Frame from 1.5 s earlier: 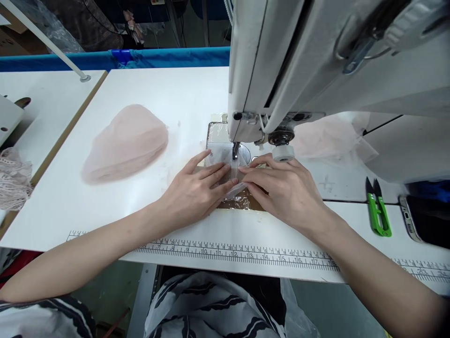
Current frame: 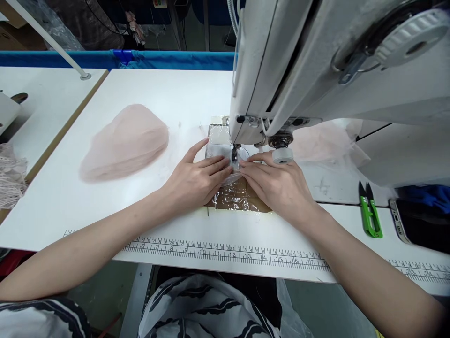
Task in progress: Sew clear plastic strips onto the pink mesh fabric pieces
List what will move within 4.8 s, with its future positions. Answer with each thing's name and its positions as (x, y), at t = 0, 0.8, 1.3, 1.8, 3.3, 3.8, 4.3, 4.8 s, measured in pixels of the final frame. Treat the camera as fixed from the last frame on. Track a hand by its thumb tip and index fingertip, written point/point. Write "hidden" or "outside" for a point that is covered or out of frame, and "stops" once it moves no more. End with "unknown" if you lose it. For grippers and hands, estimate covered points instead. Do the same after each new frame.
sheer pink mesh fabric piece: (233, 162) (232, 161) (235, 161) (233, 179) (235, 178) (235, 174) stops
left hand: (225, 177)/(236, 172) (225, 172)/(236, 167) (226, 174)/(236, 166) (230, 176)/(219, 168) (219, 170)/(236, 169) (222, 179)/(236, 171) stops
right hand: (248, 171)/(242, 173) (251, 164)/(243, 160) (252, 163)/(243, 163) (259, 170)/(240, 167) (248, 176)/(245, 170) (246, 170)/(239, 159) (243, 170)/(240, 159) (243, 173)/(242, 160)

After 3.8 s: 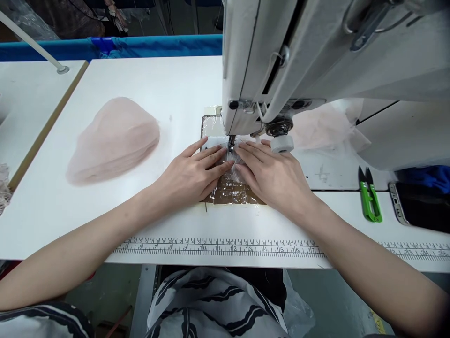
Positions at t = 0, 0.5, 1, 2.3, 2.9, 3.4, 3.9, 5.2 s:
sheer pink mesh fabric piece: (232, 167) (232, 165) (234, 165) (232, 160) (232, 158) (230, 155) (229, 153) (227, 182)
left hand: (218, 174)/(233, 164) (220, 173)/(234, 164) (221, 173)/(233, 162) (224, 172)/(232, 162) (225, 175)/(233, 166) (226, 169)/(231, 158) (227, 167)/(231, 153) (223, 188)/(218, 186)
right hand: (243, 163)/(236, 151) (240, 163)/(236, 151) (240, 166)/(239, 152) (244, 169)/(239, 174) (244, 167)/(237, 169) (244, 166)/(237, 165) (241, 169)/(234, 160) (250, 195)/(240, 179)

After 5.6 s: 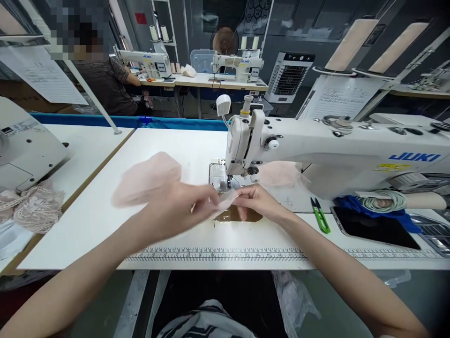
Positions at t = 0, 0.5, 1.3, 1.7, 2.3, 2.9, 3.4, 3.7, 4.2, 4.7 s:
sheer pink mesh fabric piece: (226, 201) (188, 226) (153, 175) (149, 176) (158, 174) (156, 174) stops
sheer pink mesh fabric piece: hidden hidden hidden hidden hidden hidden hidden hidden (274, 175) (294, 240)
left hand: (218, 210)/(214, 214) (188, 218)/(192, 189) (154, 155)/(156, 155) (138, 165)/(136, 157) (155, 160)/(158, 153) (144, 169)/(143, 156) (131, 171)/(134, 151) (189, 202)/(199, 194) (268, 222)/(267, 215) (283, 202)/(282, 187)
right hand: (230, 202)/(227, 205) (202, 209)/(197, 205) (168, 178)/(170, 154) (170, 180)/(168, 160) (186, 170)/(180, 156) (182, 172)/(178, 158) (198, 196)/(188, 187) (266, 197)/(251, 194) (285, 167)/(278, 169) (287, 233)/(290, 240)

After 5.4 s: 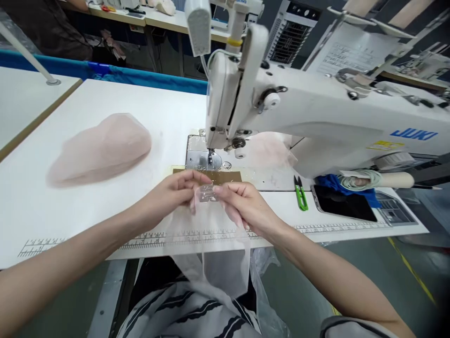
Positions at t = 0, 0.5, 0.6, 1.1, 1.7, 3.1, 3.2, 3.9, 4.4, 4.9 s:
sheer pink mesh fabric piece: (209, 230) (205, 218) (205, 219) (202, 210) (208, 207) (210, 207) (211, 204) (213, 189) stops
left hand: (200, 193)/(211, 187) (210, 182)/(210, 172) (210, 183)/(213, 172) (202, 181)/(199, 184) (200, 182)/(204, 185) (205, 186)/(204, 188) (203, 185)/(204, 176) (210, 181)/(216, 173) (209, 180)/(214, 168) (210, 179)/(214, 169)
right hand: (214, 186)/(229, 208) (215, 187)/(218, 198) (215, 193)/(215, 196) (205, 181)/(210, 184) (209, 183)/(207, 181) (214, 180)/(213, 185) (215, 177)/(213, 181) (220, 171)/(217, 167) (221, 170)/(220, 165) (221, 170)/(220, 164)

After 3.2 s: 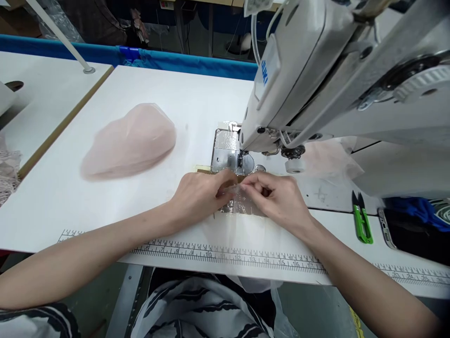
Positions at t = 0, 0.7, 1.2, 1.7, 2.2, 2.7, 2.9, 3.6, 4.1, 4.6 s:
sheer pink mesh fabric piece: (238, 218) (241, 199) (244, 196) (242, 196) (243, 196) (241, 197) (245, 192) (251, 175) (245, 189) (245, 186)
left hand: (229, 191)/(231, 181) (238, 189)/(246, 180) (238, 188)/(245, 174) (239, 188)/(245, 174) (239, 185)/(243, 171) (234, 216)/(230, 199) (233, 195)/(227, 198) (237, 179)/(230, 188) (234, 196)/(243, 190) (232, 192)/(244, 187)
right hand: (245, 185)/(242, 190) (252, 178)/(248, 171) (252, 175)/(251, 168) (252, 175)/(250, 167) (252, 172)/(249, 161) (258, 221)/(260, 219) (267, 195)/(266, 204) (269, 175)/(253, 172) (266, 195)/(253, 201) (262, 189)/(252, 193)

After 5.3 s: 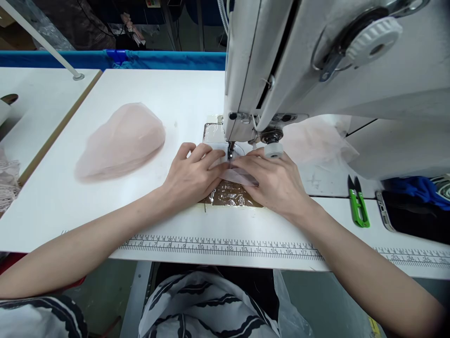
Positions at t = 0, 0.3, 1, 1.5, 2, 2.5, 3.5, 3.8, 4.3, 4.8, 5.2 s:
sheer pink mesh fabric piece: (234, 172) (234, 166) (233, 176) (232, 172) (230, 164) (229, 164) (228, 159) (227, 158) (226, 164) (227, 179) (228, 179)
left hand: (220, 169)/(227, 167) (219, 166)/(222, 167) (225, 180)/(229, 178) (221, 181)/(231, 175) (221, 169)/(230, 164) (220, 176)/(230, 171) (221, 167)/(230, 163) (221, 167)/(229, 162) (224, 175)/(214, 170) (223, 168)/(228, 166) (222, 171)/(228, 166)
right hand: (245, 171)/(235, 167) (243, 164)/(235, 164) (243, 177)/(238, 186) (244, 177)/(236, 181) (241, 166)/(235, 168) (241, 172)/(234, 170) (241, 165)/(235, 160) (243, 165)/(234, 159) (251, 167)/(234, 159) (249, 171)/(232, 171) (242, 167)/(242, 166)

